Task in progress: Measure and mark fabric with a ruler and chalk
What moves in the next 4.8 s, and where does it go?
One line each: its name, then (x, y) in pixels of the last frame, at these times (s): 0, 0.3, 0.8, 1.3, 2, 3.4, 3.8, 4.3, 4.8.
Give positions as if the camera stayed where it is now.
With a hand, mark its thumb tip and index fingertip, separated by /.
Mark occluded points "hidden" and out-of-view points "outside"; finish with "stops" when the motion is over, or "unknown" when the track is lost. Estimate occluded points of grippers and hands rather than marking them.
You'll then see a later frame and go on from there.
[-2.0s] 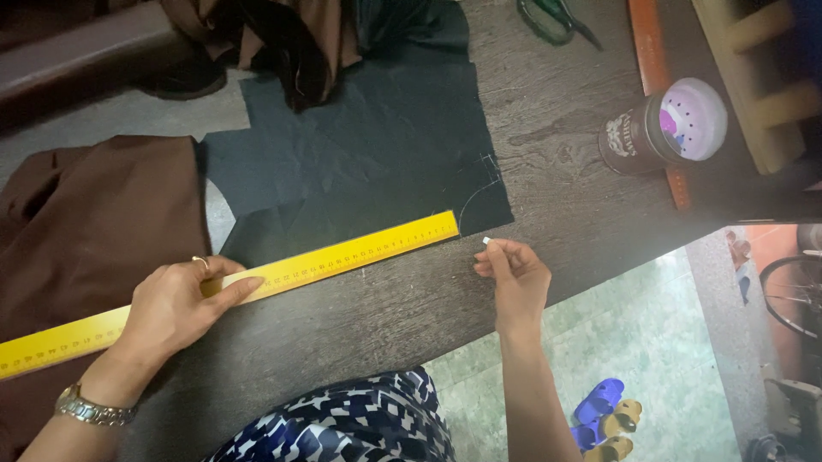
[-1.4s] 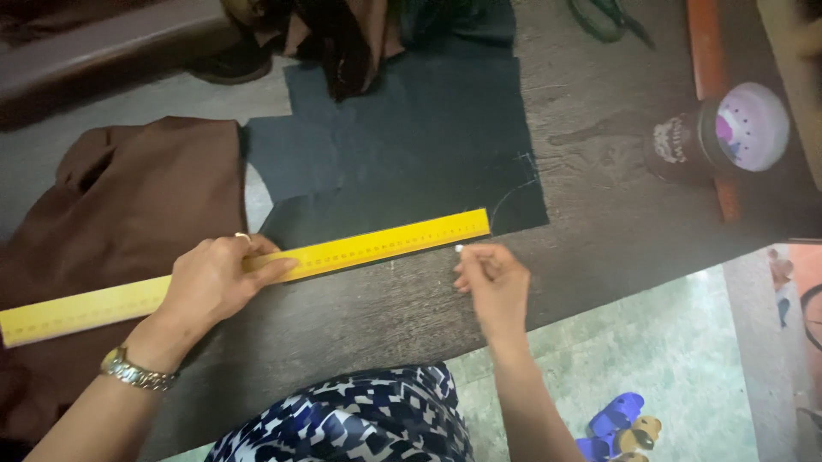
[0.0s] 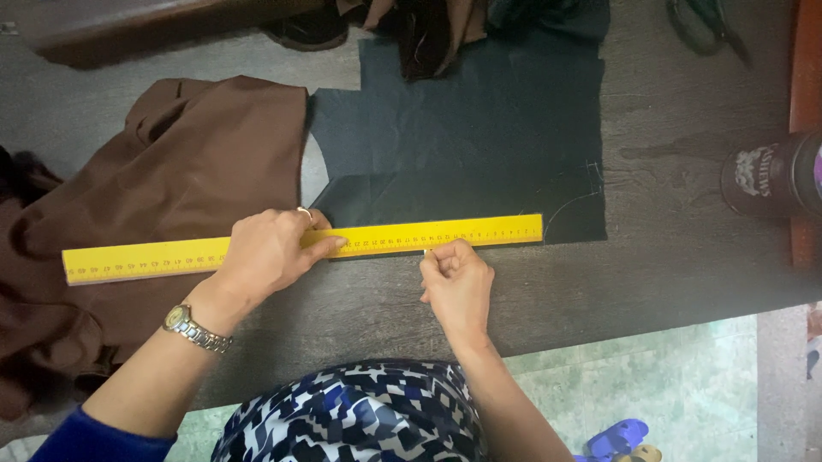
long yellow ruler: (303, 246) (303, 247) (303, 248) (302, 249) (303, 249) (197, 263) (190, 267) (184, 259) (187, 258)
small white chalk piece: (428, 253) (426, 253) (432, 263) (421, 262) (425, 258) (444, 214) (452, 191) (499, 204) (489, 208)
left hand: (344, 244)/(323, 235) (346, 246)/(322, 238) (342, 246)/(324, 237) (340, 245)/(324, 239) (340, 245)/(324, 237) (251, 254)/(221, 261) (322, 264)/(315, 238) (308, 253)/(299, 240) (310, 255)/(303, 239)
right hand: (431, 259)/(427, 260) (430, 261)/(427, 263) (439, 270)/(434, 274) (426, 268)/(423, 270) (430, 265)/(426, 268) (450, 224)/(453, 223) (459, 199)/(458, 198) (505, 209)/(500, 209) (493, 215)/(489, 214)

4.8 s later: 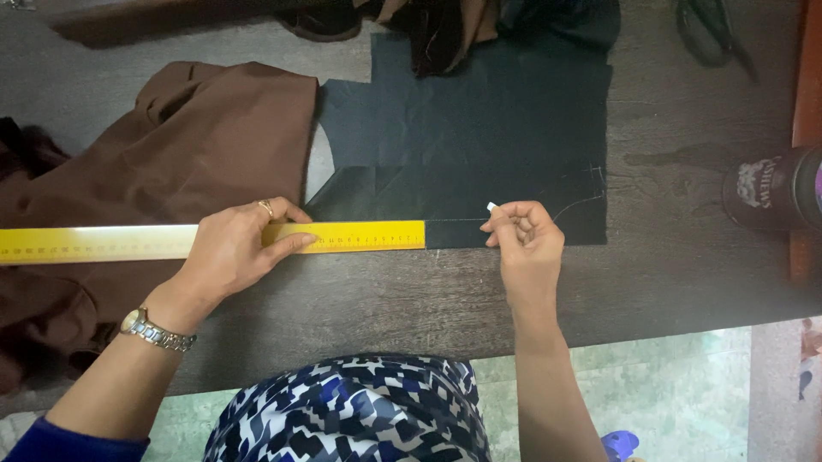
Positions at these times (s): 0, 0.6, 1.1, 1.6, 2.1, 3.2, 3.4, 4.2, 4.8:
long yellow ruler: (189, 241) (185, 243) (181, 243) (184, 245) (185, 246) (184, 246) (184, 246) (182, 245) (179, 255)
small white chalk piece: (492, 207) (486, 207) (477, 211) (441, 231) (427, 222) (440, 249) (426, 256) (422, 260) (450, 236)
right hand: (496, 214)/(492, 212) (491, 214)/(485, 213) (482, 216)/(478, 215) (447, 237)/(443, 235) (434, 230)/(429, 229) (446, 259)/(441, 258) (434, 264)/(428, 260) (427, 268)/(424, 267) (457, 244)/(455, 243)

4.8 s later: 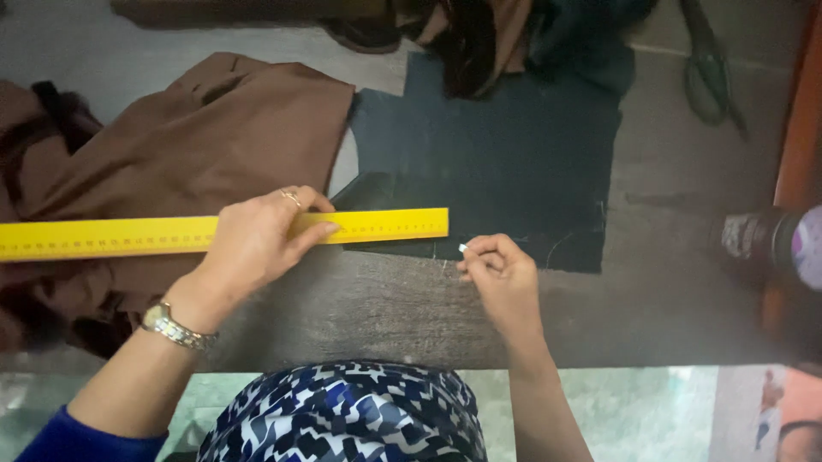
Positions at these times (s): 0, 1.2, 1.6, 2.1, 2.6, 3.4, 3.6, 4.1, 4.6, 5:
long yellow ruler: (208, 234) (413, 421) (416, 429) (417, 430) (415, 438) (394, 438) (346, 427) (288, 366) (277, 351) (280, 347)
small white chalk piece: (462, 248) (468, 164) (435, 180) (416, 233) (421, 216) (430, 187) (466, 167) (485, 218) (472, 245) (460, 260)
left hand: (334, 232)/(328, 217) (429, 332)/(412, 302) (428, 331)/(411, 303) (427, 328)/(413, 302) (428, 326)/(413, 300) (403, 337)/(384, 312) (365, 325)/(344, 300) (370, 282)/(366, 254) stops
right hand: (468, 256)/(466, 254) (469, 168)/(462, 155) (436, 181)/(423, 170) (417, 227)/(411, 229) (413, 249)/(412, 250) (433, 186)/(430, 184) (470, 169)/(465, 160) (489, 223)/(484, 206) (475, 248)/(473, 248) (464, 261)/(462, 263)

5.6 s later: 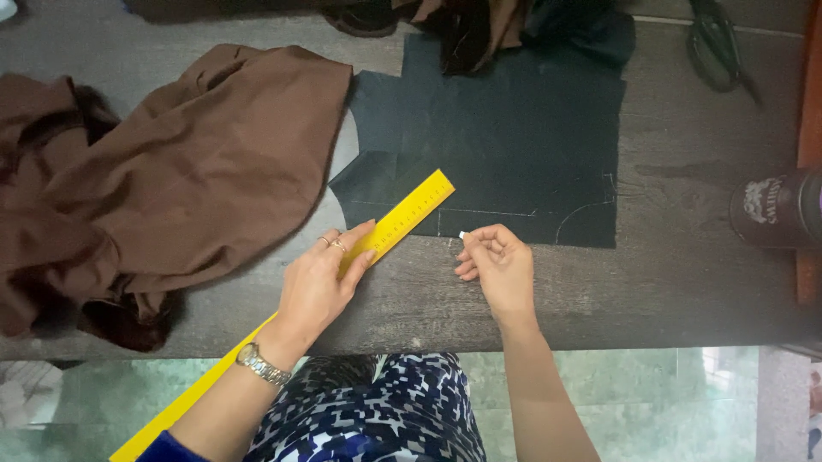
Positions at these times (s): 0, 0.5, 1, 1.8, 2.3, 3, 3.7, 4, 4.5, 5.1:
long yellow ruler: (283, 323) (187, 201) (205, 188) (208, 195) (210, 196) (214, 198) (212, 202) (276, 299) (335, 314) (336, 313)
small white chalk piece: (464, 235) (468, 229) (454, 225) (438, 226) (433, 229) (429, 227) (445, 240) (465, 226) (461, 223) (455, 212)
left hand: (370, 254)/(373, 228) (304, 201)/(318, 193) (320, 201)/(321, 193) (321, 202)/(320, 196) (320, 202)/(320, 197) (322, 205)/(324, 200) (315, 198)/(318, 189) (356, 251)/(371, 216) (374, 268)/(384, 229) (376, 266)/(389, 233)
right hand: (466, 238)/(465, 241) (472, 233)/(469, 236) (456, 228)/(455, 232) (442, 233)/(438, 234) (435, 234)/(432, 237) (433, 234)/(428, 236) (450, 247)/(445, 248) (469, 233)/(462, 235) (464, 224)/(457, 231) (459, 215)/(453, 219)

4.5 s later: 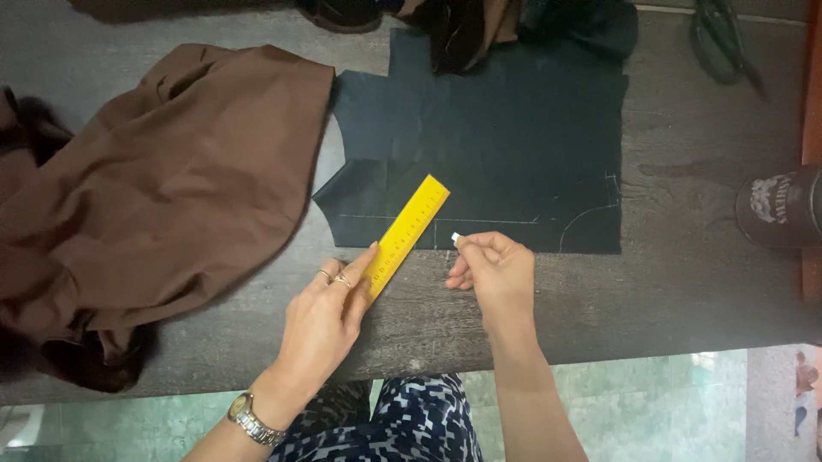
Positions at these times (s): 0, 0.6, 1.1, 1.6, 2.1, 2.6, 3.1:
small white chalk piece: (456, 237) (449, 226) (449, 226) (444, 227) (439, 227) (433, 225) (432, 225)
right hand: (460, 238)/(452, 246) (454, 229)/(447, 232) (454, 230)/(447, 232) (446, 232)/(440, 234) (442, 229)/(437, 231) (435, 228)/(431, 231) (435, 227)/(429, 230)

